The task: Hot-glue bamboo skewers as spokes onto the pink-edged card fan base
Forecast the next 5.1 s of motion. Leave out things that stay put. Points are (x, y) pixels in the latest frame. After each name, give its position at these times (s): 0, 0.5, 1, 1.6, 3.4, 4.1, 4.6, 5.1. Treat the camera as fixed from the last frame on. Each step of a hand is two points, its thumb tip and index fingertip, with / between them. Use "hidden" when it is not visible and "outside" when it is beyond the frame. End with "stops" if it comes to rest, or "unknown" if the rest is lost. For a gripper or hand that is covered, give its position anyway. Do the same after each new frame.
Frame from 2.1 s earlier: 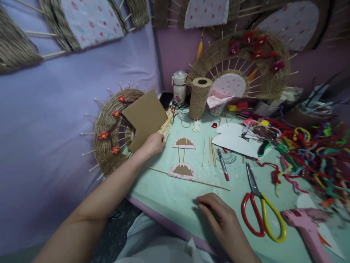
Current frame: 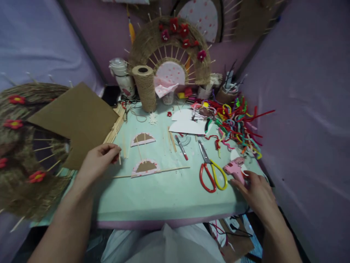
pink hot glue gun: (235, 169) (224, 172) (208, 175) (178, 177) (157, 173) stops
short bamboo skewer: (119, 155) (94, 154) (120, 160) (132, 160) (132, 158) stops
left hand: (120, 149)/(119, 154) (106, 160)/(105, 163) (122, 157)/(120, 160) (134, 158)/(132, 162) (131, 153)/(126, 143) stops

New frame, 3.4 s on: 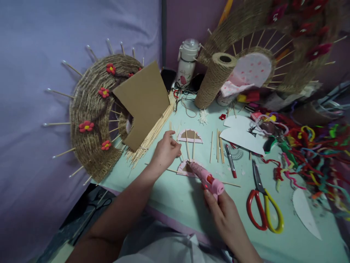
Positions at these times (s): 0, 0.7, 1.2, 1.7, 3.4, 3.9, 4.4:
right hand: (204, 188)/(199, 187) (201, 189)/(195, 178) unknown

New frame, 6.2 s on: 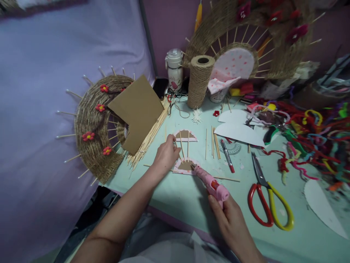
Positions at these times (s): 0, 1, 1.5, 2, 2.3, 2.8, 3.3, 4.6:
pink hot glue gun: (211, 183) (222, 185) (223, 184) (222, 183) (221, 184) (222, 185) (218, 185) (185, 197)
left hand: (177, 149)/(178, 142) (173, 153)/(173, 150) (179, 171)/(180, 154) (180, 172)/(181, 156) (178, 159)/(179, 152) (181, 153)/(183, 145) (182, 154)/(184, 146) (184, 153)/(184, 155)
right hand: (210, 194)/(206, 188) (216, 195)/(212, 190) (217, 192)/(211, 178) (217, 192)/(213, 185) (216, 193)/(211, 186) (218, 195)/(214, 190) (214, 196)/(210, 186) (197, 201)/(188, 193)

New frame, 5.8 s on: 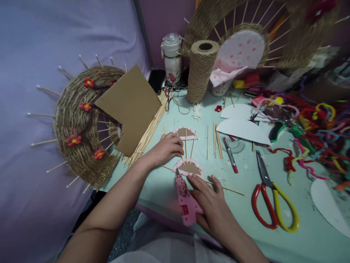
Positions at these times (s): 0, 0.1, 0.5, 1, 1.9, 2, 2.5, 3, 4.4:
pink hot glue gun: (186, 200) (187, 200) (186, 201) (186, 200) (186, 199) (186, 199) (187, 198) (187, 199) outside
short bamboo skewer: (182, 156) (182, 156) (182, 157) (182, 157) (181, 156) (181, 156) (181, 156) (179, 147) (179, 147)
left hand: (184, 154)/(183, 156) (184, 154)/(183, 156) (185, 153)/(183, 157) (188, 149)/(189, 151) (188, 150)/(187, 156) (188, 150)/(187, 156) (188, 151)/(187, 156) (169, 128)/(173, 129) (168, 159)/(173, 157)
right hand: (200, 205)/(189, 196) (200, 205)/(189, 197) (200, 205)/(190, 197) (201, 205)/(190, 197) (200, 204)/(189, 195) (201, 204)/(190, 195) (200, 203)/(190, 195) (197, 203)/(190, 197) outside/(314, 211)

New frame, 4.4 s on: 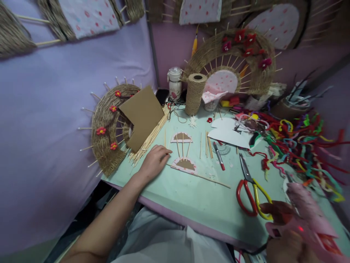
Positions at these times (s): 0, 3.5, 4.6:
pink hot glue gun: (312, 223) (245, 168) (241, 177)
long translucent glue stick: hidden (280, 247) outside
right hand: (287, 218)/(276, 191) (241, 173)/(238, 178) (242, 184)/(237, 183)

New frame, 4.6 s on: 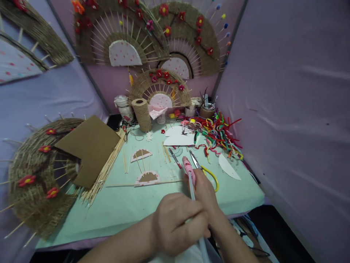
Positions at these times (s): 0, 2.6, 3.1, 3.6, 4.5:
pink hot glue gun: (188, 169) hidden hidden (183, 175) (178, 180)
long translucent glue stick: (198, 223) (222, 175) (219, 175) (210, 174) (208, 179)
left hand: (205, 231)/(211, 227) (203, 175)/(203, 179) (202, 177)/(202, 181) (164, 177)/(171, 174) (118, 163)/(121, 160)

